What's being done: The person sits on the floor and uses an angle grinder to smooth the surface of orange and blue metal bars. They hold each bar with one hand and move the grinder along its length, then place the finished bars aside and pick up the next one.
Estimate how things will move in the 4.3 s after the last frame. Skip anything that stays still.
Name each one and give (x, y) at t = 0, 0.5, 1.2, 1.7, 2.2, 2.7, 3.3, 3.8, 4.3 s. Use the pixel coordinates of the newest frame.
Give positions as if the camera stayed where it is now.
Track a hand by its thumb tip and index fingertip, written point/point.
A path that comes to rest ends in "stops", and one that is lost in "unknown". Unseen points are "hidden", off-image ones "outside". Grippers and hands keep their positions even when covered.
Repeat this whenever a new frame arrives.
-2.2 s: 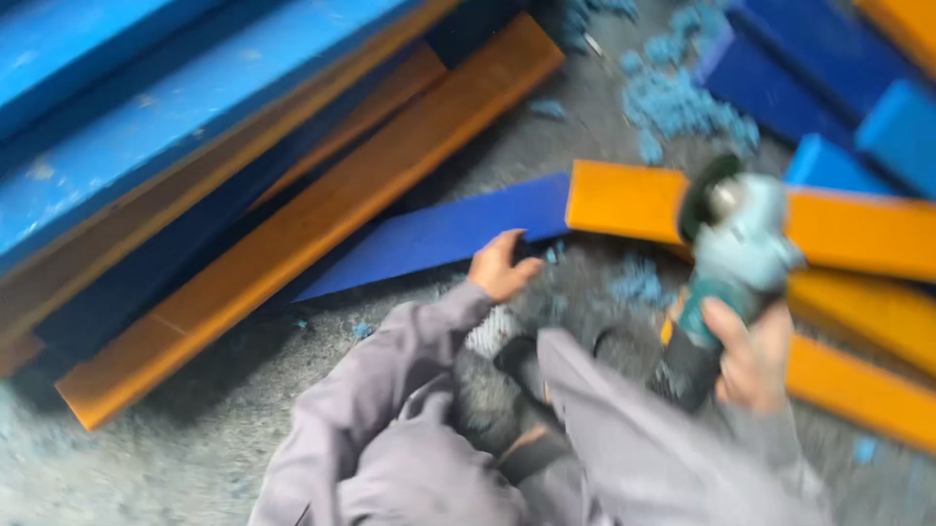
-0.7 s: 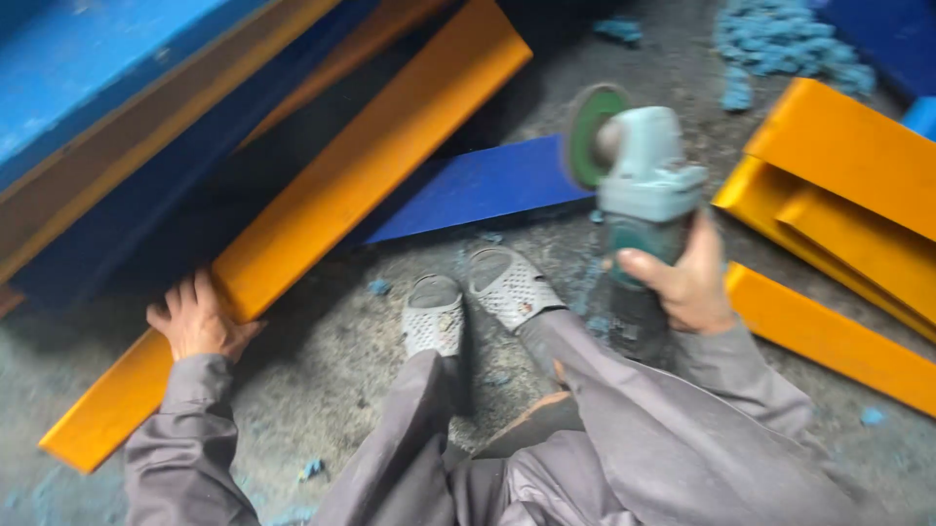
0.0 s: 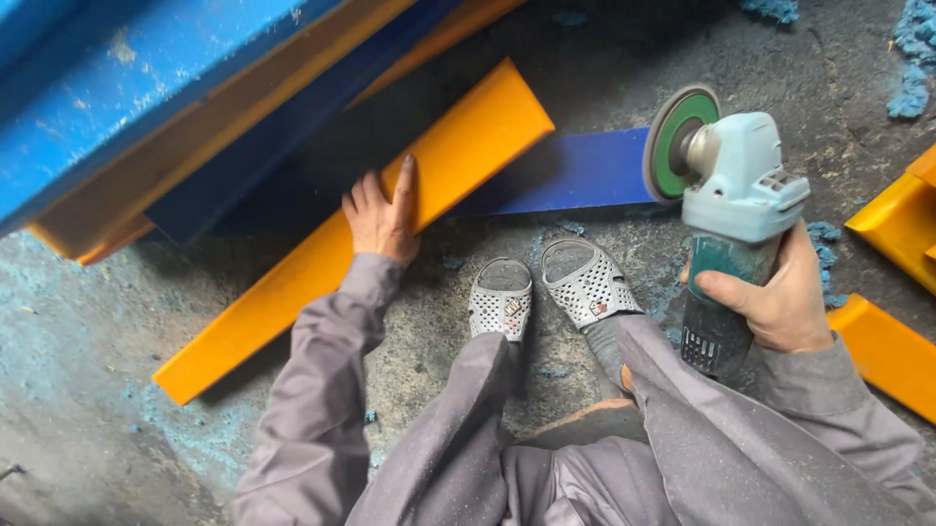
angle grinder with green disc: (734, 226) (664, 274) (665, 255) (666, 259) (665, 254) (660, 263) (706, 261) (746, 254) (731, 228)
long orange bar: (358, 234) (415, 276) (418, 278) (414, 280) (417, 291) (415, 288) (409, 275) (357, 273) (414, 260)
left hand: (409, 227)/(406, 158) (378, 326)/(417, 247) (378, 324)/(423, 249) (380, 327)/(426, 255) (380, 336)/(425, 267) (382, 332)/(427, 263) (401, 308)/(428, 234) (421, 254)/(422, 218) (358, 315)/(348, 290)
right hand: (704, 277)/(732, 209) (661, 325)/(657, 236) (651, 283)/(638, 219) (663, 304)/(639, 215) (656, 277)/(639, 220) (654, 301)/(622, 232) (701, 302)/(685, 235) (739, 278)/(715, 242) (713, 273)/(707, 226)

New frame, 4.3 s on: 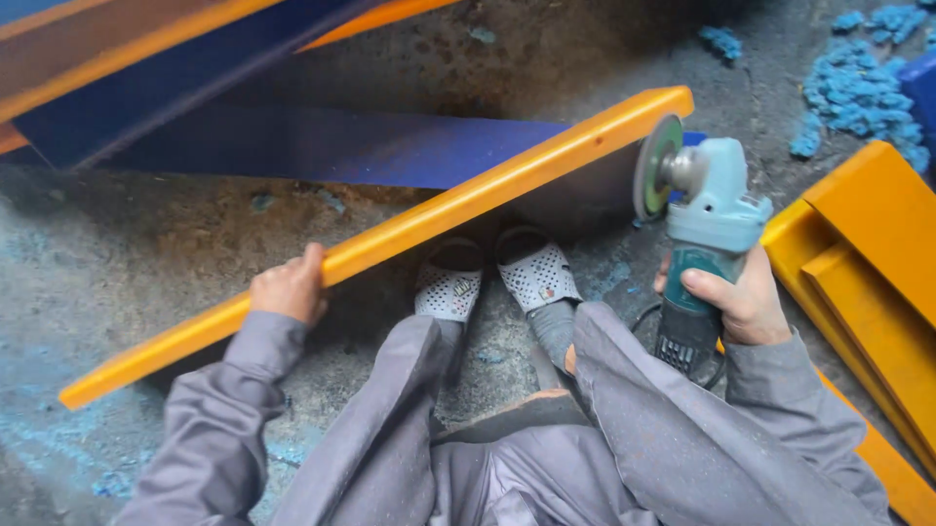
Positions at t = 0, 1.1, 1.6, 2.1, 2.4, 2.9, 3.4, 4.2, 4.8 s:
angle grinder with green disc: (708, 245) (842, 98) (546, 238) (824, 102) (797, 213) (753, 194) (623, 195) (621, 178) (619, 166)
long orange bar: (388, 240) (420, 259) (426, 256) (430, 261) (485, 209) (479, 170) (511, 182) (533, 169) (527, 175)
left hand: (319, 290)/(314, 262) (383, 297)/(380, 265) (386, 301)/(380, 269) (389, 302)/(382, 270) (420, 267)/(417, 234) (371, 261)/(365, 246) (433, 291)/(428, 257) (438, 302)/(431, 273) (435, 301)/(429, 273)
right hand: (694, 281)/(683, 243) (790, 144)/(877, 112) (570, 280)/(574, 217) (775, 134)/(864, 98) (756, 236)/(808, 175) (714, 229)/(767, 181) (611, 239)/(664, 177) unknown

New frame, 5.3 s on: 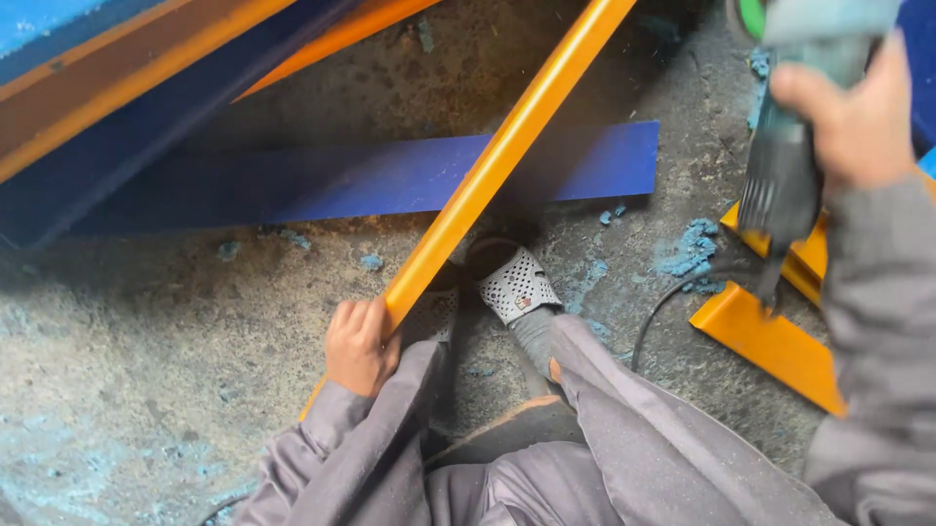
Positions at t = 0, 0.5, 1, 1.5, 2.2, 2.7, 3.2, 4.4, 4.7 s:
angle grinder with green disc: (807, 80) (673, 216) (639, 213) (622, 217) (602, 211) (586, 100) (339, 276) (360, 269) (503, 165)
long orange bar: (490, 172) (483, 166) (497, 145) (516, 116) (447, 121) (424, 127) (396, 173) (439, 152) (439, 131)
left hand: (396, 332)/(387, 303) (385, 332)/(377, 296) (352, 372)/(343, 341) (300, 317)/(299, 291) (275, 272)/(247, 258) (298, 279)/(269, 263) (305, 279)/(280, 264) (312, 281)/(281, 262) (289, 284)/(265, 265)
right hand: (790, 91)/(822, 37) (666, 250)/(651, 212) (630, 254)/(630, 206) (608, 258)/(617, 205) (584, 258)/(599, 185) (569, 153)/(607, 92) (364, 315)/(343, 251) (385, 306)/(368, 233) (503, 216)/(523, 143)

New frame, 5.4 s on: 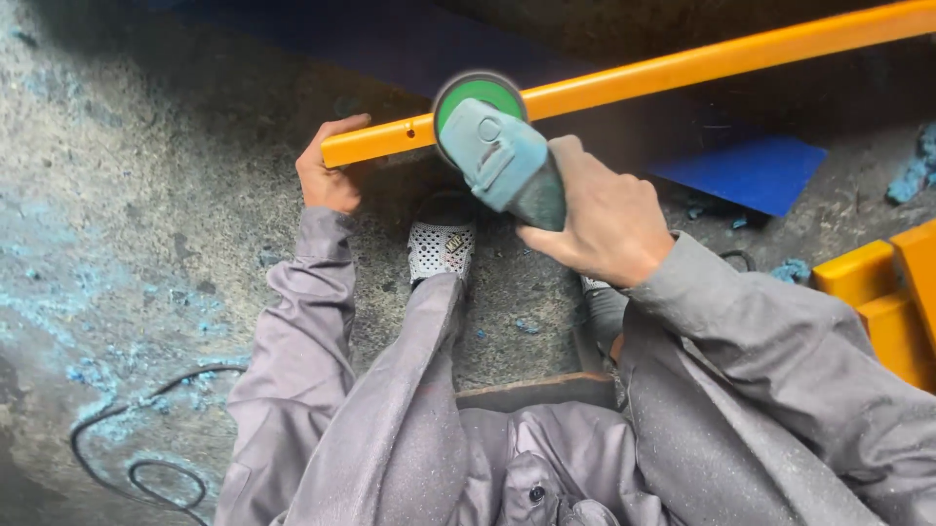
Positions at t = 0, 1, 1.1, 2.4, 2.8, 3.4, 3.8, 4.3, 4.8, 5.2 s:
angle grinder with green disc: (519, 175) (820, 246) (834, 251) (837, 230) (846, 235) (803, 240) (793, 268) (706, 256) stops
long orange bar: (643, 79) (664, 90) (642, 102) hidden (311, 187) (410, 176) (464, 219) (429, 262) (438, 272) (434, 281)
left hand: (376, 152)/(367, 121) (526, 155)/(546, 103) (463, 175)/(479, 135) unknown
right hand: (529, 231)/(562, 152) (798, 266)/(839, 226) (804, 272)/(852, 229) (808, 254)/(842, 215) (822, 249)/(856, 211) (779, 261)/(814, 223) (783, 297)/(782, 239) (712, 299)/(692, 211) (701, 272)/(684, 211) (710, 295)/(679, 212)

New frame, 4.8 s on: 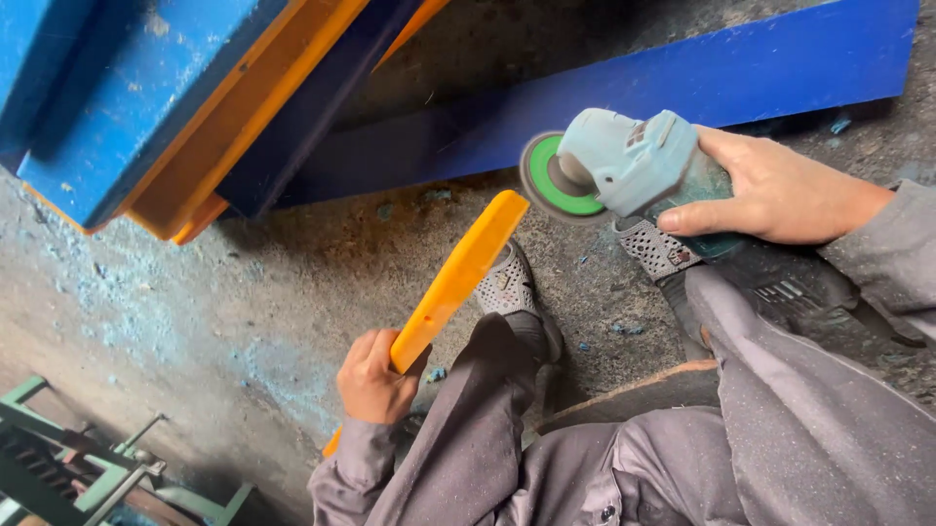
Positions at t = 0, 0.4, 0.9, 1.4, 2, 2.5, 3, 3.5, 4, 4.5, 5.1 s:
angle grinder with green disc: (676, 190) (642, 218) (691, 196) (672, 204) (668, 216) (714, 174) (754, 127) (497, 224) outside (490, 200) (775, 52)
long orange bar: (427, 321) (427, 330) (435, 333) (441, 334) (433, 334) (421, 318) (426, 243) (428, 244) (419, 273) (420, 254) (442, 253)
left hand: (426, 346)/(404, 335) (430, 350)/(406, 343) (429, 356)/(410, 344) (431, 359)/(415, 347) (435, 354)/(412, 345) (426, 341)/(400, 335) (467, 226)/(441, 196) (448, 252)/(422, 237) (450, 255)/(431, 244) (449, 253)/(422, 239) (414, 332)/(390, 299)
right hand: (667, 229)/(646, 145) (654, 272)/(613, 167) (679, 241)/(664, 150) (667, 258)/(637, 161) (666, 270)/(634, 171) (701, 217)/(687, 125) (722, 196)/(740, 98) (531, 255)/(510, 180) (773, 3)/outside (526, 240)/(497, 156) (723, 119)/outside

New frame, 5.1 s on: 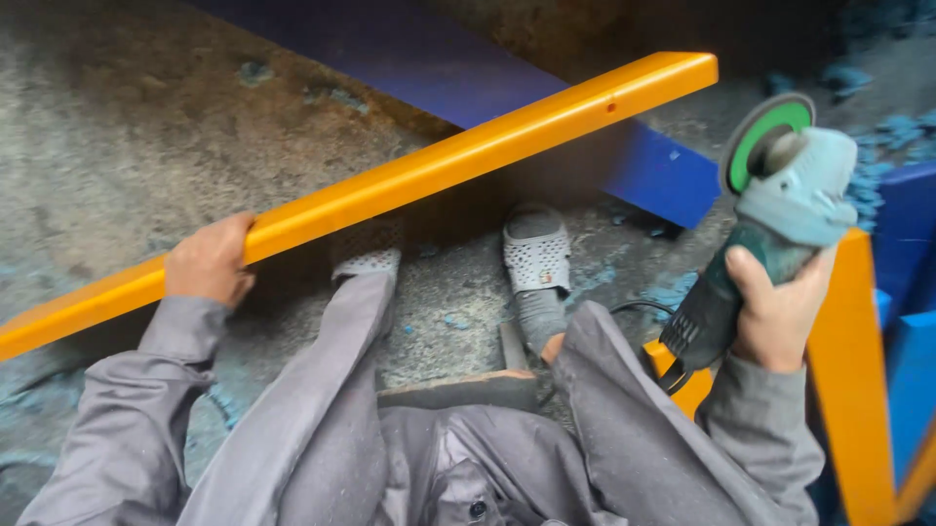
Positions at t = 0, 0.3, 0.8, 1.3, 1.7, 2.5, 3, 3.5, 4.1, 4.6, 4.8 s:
angle grinder with green disc: (769, 234) (772, 254) (726, 229) (584, 201) (875, 126) (880, 163) (712, 223) (663, 220) (391, 213) (464, 213) (430, 212)
long orange bar: (358, 200) (452, 149) (572, 129) (534, 134) (534, 135) (551, 123) (607, 88) (574, 110) (519, 108) (532, 121) (526, 112)
left hand: (262, 267)/(260, 213) (315, 227)/(319, 196) (361, 185)/(368, 170) (359, 203)/(365, 187) (353, 208)/(360, 191) (377, 200)/(382, 172) (460, 125)/(466, 114) (319, 195)/(320, 144) (331, 180)/(319, 149) (333, 191)/(327, 156) (334, 190)/(326, 156)
right hand: (726, 250)/(791, 216) (734, 283)/(781, 240) (676, 256)/(755, 219) (578, 246)/(626, 180) (817, 163)/(900, 142) (823, 194)/(903, 174) (679, 243)/(737, 205) (623, 252)/(683, 214) (408, 262)/(404, 177) (456, 262)/(471, 183) (433, 258)/(450, 182)

